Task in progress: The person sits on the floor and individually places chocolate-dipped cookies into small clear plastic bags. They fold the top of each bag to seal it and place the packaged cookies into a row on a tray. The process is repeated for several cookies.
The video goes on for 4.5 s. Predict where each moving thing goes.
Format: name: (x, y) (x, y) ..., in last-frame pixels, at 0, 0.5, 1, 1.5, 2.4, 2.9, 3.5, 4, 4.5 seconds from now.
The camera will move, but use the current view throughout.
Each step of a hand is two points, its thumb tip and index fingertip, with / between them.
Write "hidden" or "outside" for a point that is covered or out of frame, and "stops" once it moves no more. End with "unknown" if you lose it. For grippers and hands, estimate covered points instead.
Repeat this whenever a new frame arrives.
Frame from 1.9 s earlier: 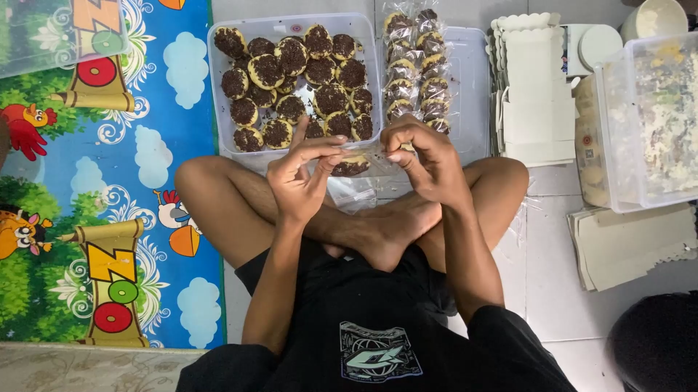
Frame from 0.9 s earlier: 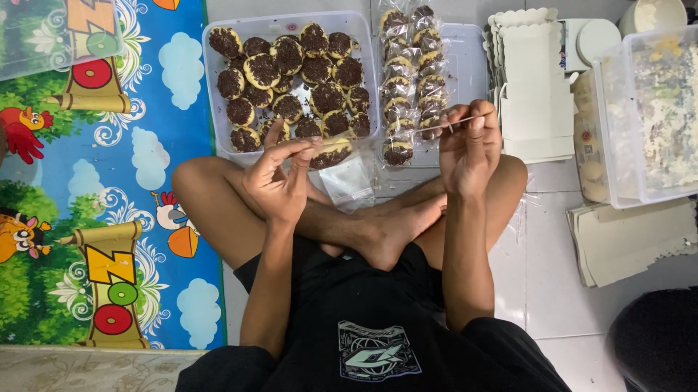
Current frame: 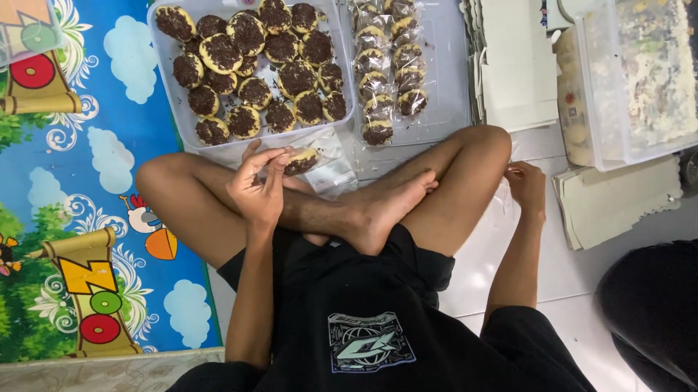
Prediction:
chocolate cookie in clear bag: (300, 161) (302, 159) (306, 157) (330, 160) (329, 155) (322, 152) (323, 156) (327, 163) (327, 166)
left hand: (286, 153)/(284, 152) (289, 152)/(287, 151) (291, 152)/(290, 149) (309, 149)/(309, 146) (305, 147)/(302, 135) (306, 147)/(306, 144) (305, 157)/(304, 159) (307, 160)/(304, 167) (315, 167)/(306, 171)
right hand: (501, 169)/(505, 166) (525, 165)/(526, 147) (526, 133)/(523, 128) (358, 173)/(351, 137) (349, 138)/(347, 131) (345, 142)/(342, 140) (339, 150)/(336, 150) (345, 158)/(344, 160) (346, 163)/(346, 165)

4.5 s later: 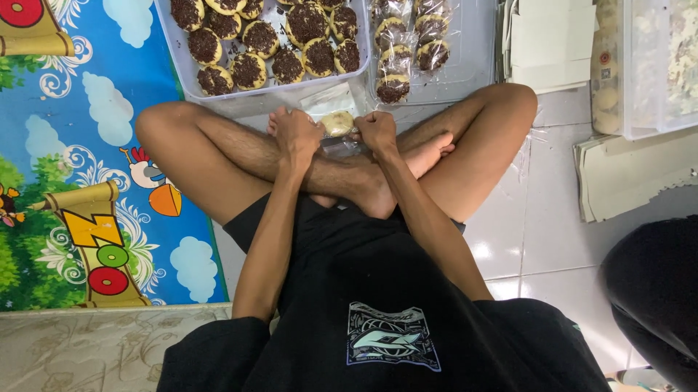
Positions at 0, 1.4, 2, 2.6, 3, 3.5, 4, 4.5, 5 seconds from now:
chocolate cookie in clear bag: (337, 123) (335, 124) (336, 124) (362, 114) (451, 64) (438, 66) (434, 76) stops
left hand: (325, 123)/(315, 127) (317, 138)/(316, 119) (320, 127)/(314, 126) (362, 95)/(361, 100) (336, 109)/(342, 92) (319, 107)/(328, 90) (317, 109)/(326, 91) (348, 153)/(342, 145) (340, 142)/(333, 147)
right hand: (357, 122)/(357, 124) (356, 126)/(350, 120) (355, 121)/(350, 122) (348, 135)/(350, 100) (441, 78)/(457, 55) (431, 79)/(447, 59) (429, 87)/(449, 50) (387, 107)/(388, 80) (361, 136)/(346, 120)

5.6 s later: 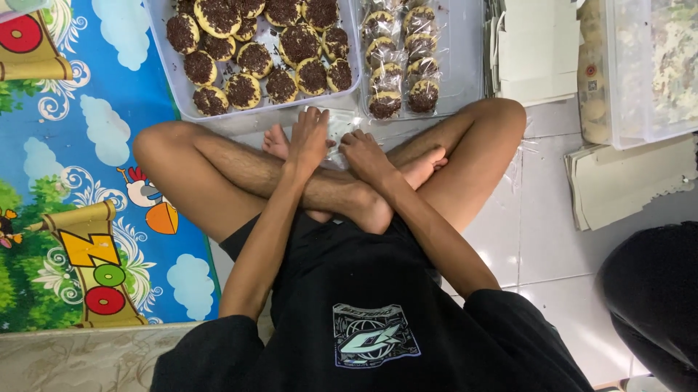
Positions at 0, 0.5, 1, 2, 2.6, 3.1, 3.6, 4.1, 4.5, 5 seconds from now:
small clear plastic bag: (337, 131) (335, 136) (329, 125) (332, 177) (329, 175) (313, 169) (318, 143) (320, 151) (329, 144) (325, 151)
left hand: (331, 141)/(324, 114) (324, 130)/(323, 126) (314, 143)/(308, 119) (322, 146)/(325, 144) (306, 156)/(306, 153) (294, 149)/(292, 146) (289, 127)/(291, 116) (318, 138)/(314, 126) (334, 166)/(329, 143) (330, 143)/(329, 139)
right hand: (350, 156)/(342, 153) (351, 135)/(351, 125) (356, 132)/(362, 100) (330, 150)/(323, 109) (351, 127)/(348, 94) (359, 137)/(338, 98) (355, 138)/(348, 104) (331, 144)/(321, 93) (326, 133)/(340, 102) (332, 140)/(328, 111)

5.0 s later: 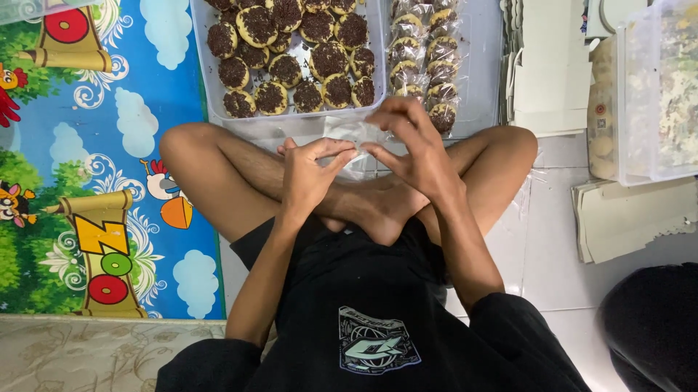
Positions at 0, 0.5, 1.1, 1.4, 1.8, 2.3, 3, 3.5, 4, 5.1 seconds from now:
small clear plastic bag: (356, 155) (350, 154) (341, 149) (332, 149) (332, 148) (329, 155) (329, 152) (338, 150) (346, 149) (284, 147)
left hand: (356, 150)/(356, 146) (345, 148)/(348, 140) (344, 156)/(304, 105) (293, 135)/(313, 113) (317, 136)/(325, 118) (314, 133)/(320, 118) (321, 129)/(321, 111) (342, 129)/(325, 120) (317, 133)/(330, 96) (255, 126)/(270, 102)
right hand: (363, 145)/(363, 117) (367, 159)/(364, 159) (370, 150)/(357, 146) (329, 190)/(331, 172) (316, 199)/(313, 157) (320, 191)/(312, 155) (331, 177)/(321, 139) (350, 179)/(343, 160) (342, 158)/(337, 121) (288, 40)/outside

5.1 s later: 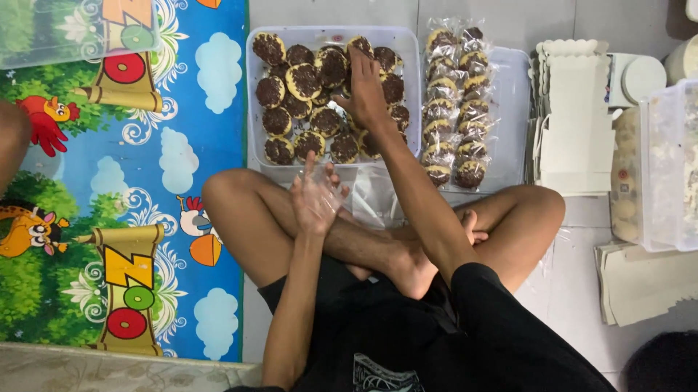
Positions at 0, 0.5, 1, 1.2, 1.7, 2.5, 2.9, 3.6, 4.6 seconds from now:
small clear plastic bag: (322, 198) (320, 193) (321, 193) (320, 193) (321, 195) (321, 194) (320, 195) (308, 184) (355, 156)
chocolate-topped cookie: (332, 68) (332, 68) (329, 64) (328, 63) (330, 66) (327, 64) (326, 64) (329, 59) (398, 188)
left hand: (298, 178)/(312, 154) (298, 176)/(314, 151) (302, 179)/(314, 151) (299, 178)/(313, 152) (298, 179)/(312, 153) (299, 180)/(311, 153) (299, 180)/(311, 153) (283, 169)/(298, 143) (321, 140)/(334, 103)
right hand: (329, 95)/(351, 45) (332, 94)/(342, 32) (329, 88)/(339, 35) (331, 87)/(341, 47) (327, 89)/(339, 50) (328, 81)/(341, 52) (324, 82)/(342, 63) (325, 77)/(341, 52) (399, 217)/(417, 172)

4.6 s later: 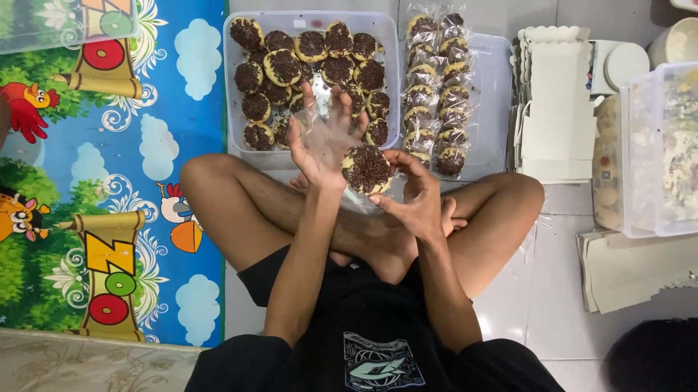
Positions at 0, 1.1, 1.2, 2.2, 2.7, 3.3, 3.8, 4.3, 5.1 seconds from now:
small clear plastic bag: (327, 139) (332, 135) (332, 135) (330, 123) (332, 124) (335, 127) (340, 131) (342, 126) (347, 127)
chocolate-topped cookie: (366, 170) (373, 158) (372, 159) (360, 143) (360, 143) (357, 144) (348, 143) (345, 135) (348, 132)
left hand: (292, 123)/(305, 86) (300, 125)/(309, 87) (301, 126)/(309, 87) (285, 108)/(299, 79) (303, 111)/(293, 78) (306, 114)/(301, 84) (311, 119)/(310, 86) (313, 117)/(320, 87) (326, 111)/(350, 99)
right hand: (368, 199)/(387, 154) (372, 184)/(395, 146) (372, 184)/(395, 146) (359, 167)/(384, 131) (360, 167)/(382, 131) (358, 168)/(381, 130) (351, 168)/(372, 132) (354, 159)/(368, 139) (367, 150)/(363, 134)

